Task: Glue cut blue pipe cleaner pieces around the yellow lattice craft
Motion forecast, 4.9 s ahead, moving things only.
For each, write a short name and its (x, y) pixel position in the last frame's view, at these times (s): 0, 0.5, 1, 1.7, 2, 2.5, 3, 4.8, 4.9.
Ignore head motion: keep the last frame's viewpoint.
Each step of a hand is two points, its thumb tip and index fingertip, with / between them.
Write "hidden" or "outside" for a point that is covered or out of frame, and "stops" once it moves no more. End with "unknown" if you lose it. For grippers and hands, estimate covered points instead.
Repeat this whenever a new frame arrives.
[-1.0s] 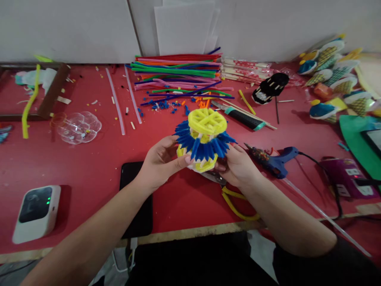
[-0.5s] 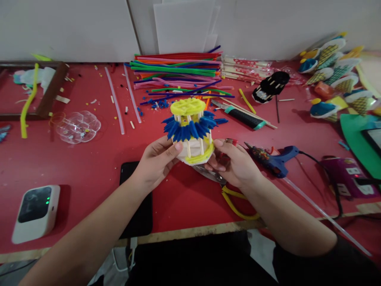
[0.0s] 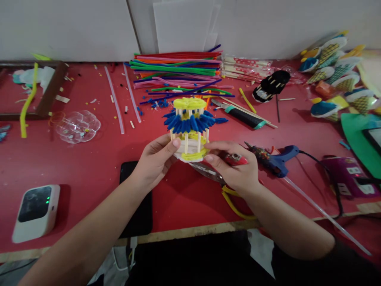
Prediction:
yellow lattice craft with blue pipe cleaner roof: (190, 130) (196, 133) (169, 116) (164, 117) (168, 121) (184, 130) (195, 134) (180, 138) (184, 135)
small red lighter: (236, 160) (236, 163) (216, 147) (241, 135) hidden hidden hidden (239, 130) (239, 130)
left hand: (184, 142)/(182, 140) (184, 142)/(184, 143) (164, 128)/(163, 128) (166, 133)/(159, 130) (173, 138)/(162, 135) (189, 155)/(171, 132) (161, 129)/(173, 131) (190, 157)/(154, 124) (192, 159)/(156, 124)
right hand: (204, 157)/(203, 151) (208, 156)/(204, 158) (205, 151)/(203, 146) (234, 142)/(234, 135) (236, 133)/(236, 131) (200, 143)/(199, 146) (208, 145)/(207, 148) (200, 153)/(201, 150) (200, 155)/(202, 153)

